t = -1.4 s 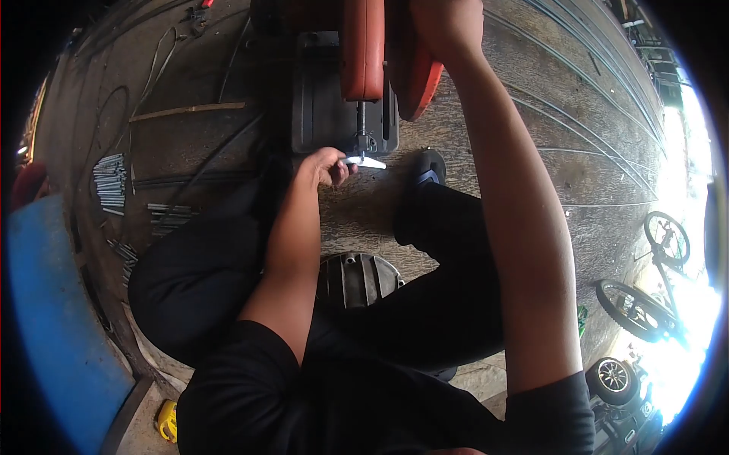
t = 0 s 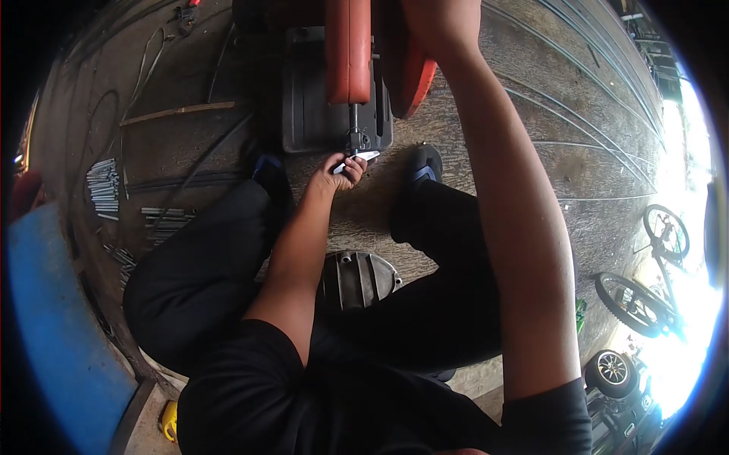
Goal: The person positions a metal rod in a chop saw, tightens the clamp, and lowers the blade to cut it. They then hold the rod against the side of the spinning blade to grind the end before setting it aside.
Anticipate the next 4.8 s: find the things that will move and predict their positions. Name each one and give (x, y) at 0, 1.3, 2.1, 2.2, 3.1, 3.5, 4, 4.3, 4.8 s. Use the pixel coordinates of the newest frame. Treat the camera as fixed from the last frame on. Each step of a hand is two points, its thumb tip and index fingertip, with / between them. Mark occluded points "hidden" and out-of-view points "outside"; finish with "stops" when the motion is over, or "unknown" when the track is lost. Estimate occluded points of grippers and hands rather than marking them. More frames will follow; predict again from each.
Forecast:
red chop saw head with handle and blade guard: (371, 40) (372, 40) (375, 39) (376, 35) outside outside (371, 14) (371, 21) (373, 29)
left hand: (352, 157)/(372, 160) (350, 152)/(354, 150) (353, 151)/(356, 151) (350, 151)/(355, 151) outside outside (373, 30)/(350, 35) (370, 51)/(341, 48) (373, 75)/(339, 61)
right hand: outside outside outside outside outside outside (415, 3)/outside (410, 16)/outside (409, 33)/(448, 1)

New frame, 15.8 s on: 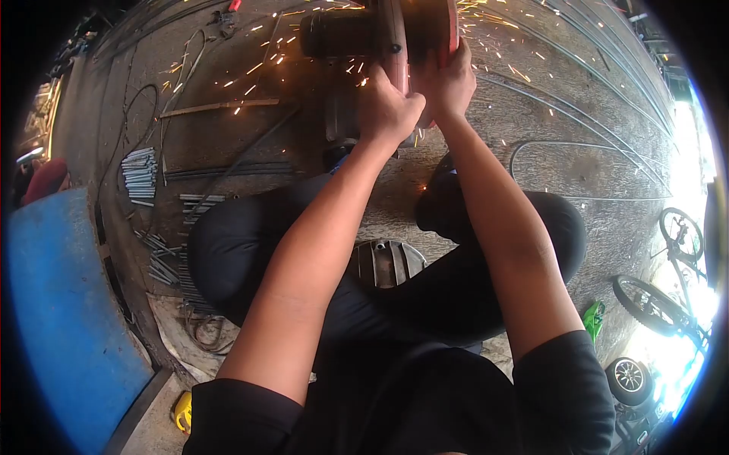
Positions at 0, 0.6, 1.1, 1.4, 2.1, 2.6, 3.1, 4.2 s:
red chop saw head with handle and blade guard: (409, 40) (408, 39) (407, 42) (407, 42) (404, 42) (412, 30) outside outside
left hand: (414, 92)/(391, 79) (412, 93)/(390, 80) (410, 97)/(388, 79) (408, 95)/(385, 81) (410, 107)/(390, 87) (419, 56)/(393, 39) outside outside
right hand: (432, 53)/(458, 40) (431, 53)/(459, 40) (431, 54)/(458, 40) (431, 55)/(458, 41) (428, 66)/(454, 51) (465, 11)/(468, 17) (399, 161)/(381, 165) (361, 156)/(378, 153)

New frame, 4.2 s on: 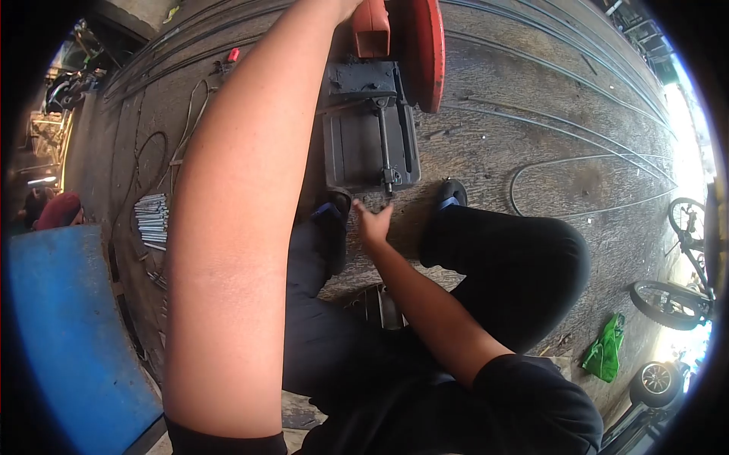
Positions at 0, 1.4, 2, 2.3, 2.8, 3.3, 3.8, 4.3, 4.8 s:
red chop saw head with handle and blade guard: (399, 34) (394, 20) (394, 20) (394, 20) (388, 35) (371, 45) (405, 55) (383, 50) (399, 51)
short, slightly curved metal rod: hidden (264, 119) (342, 69) (573, 99) (473, 126) (467, 139) (460, 141) stops
left hand: outside (239, 120)/(244, 118) (283, 12)/outside outside outside outside (427, 4)/outside outside outside
right hand: (359, 202)/(376, 197) (300, 138)/(299, 135) outside (588, 29)/(572, 47) (460, 112)/(458, 124) (446, 119)/(447, 122) (438, 125)/(441, 121) stops

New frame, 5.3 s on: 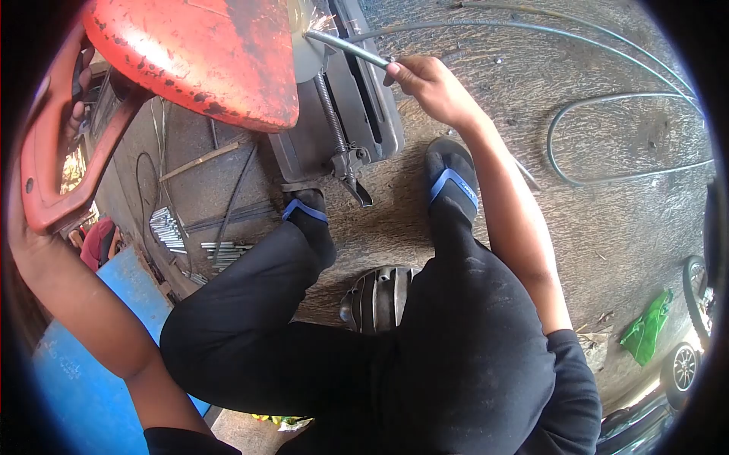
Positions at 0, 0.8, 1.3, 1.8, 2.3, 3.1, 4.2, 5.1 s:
short, slightly curved metal rod: (433, 91) (430, 102) (450, 89) (440, 97) (442, 99) (428, 76) (422, 95) (424, 99)
right hand: (388, 67)/(393, 80) (383, 78)/(391, 79) (404, 56)/(413, 68) (387, 73)/(383, 57) (380, 73)/(385, 72) (380, 46)/(385, 77) (370, 67)/(378, 71) (385, 68)/(389, 81)

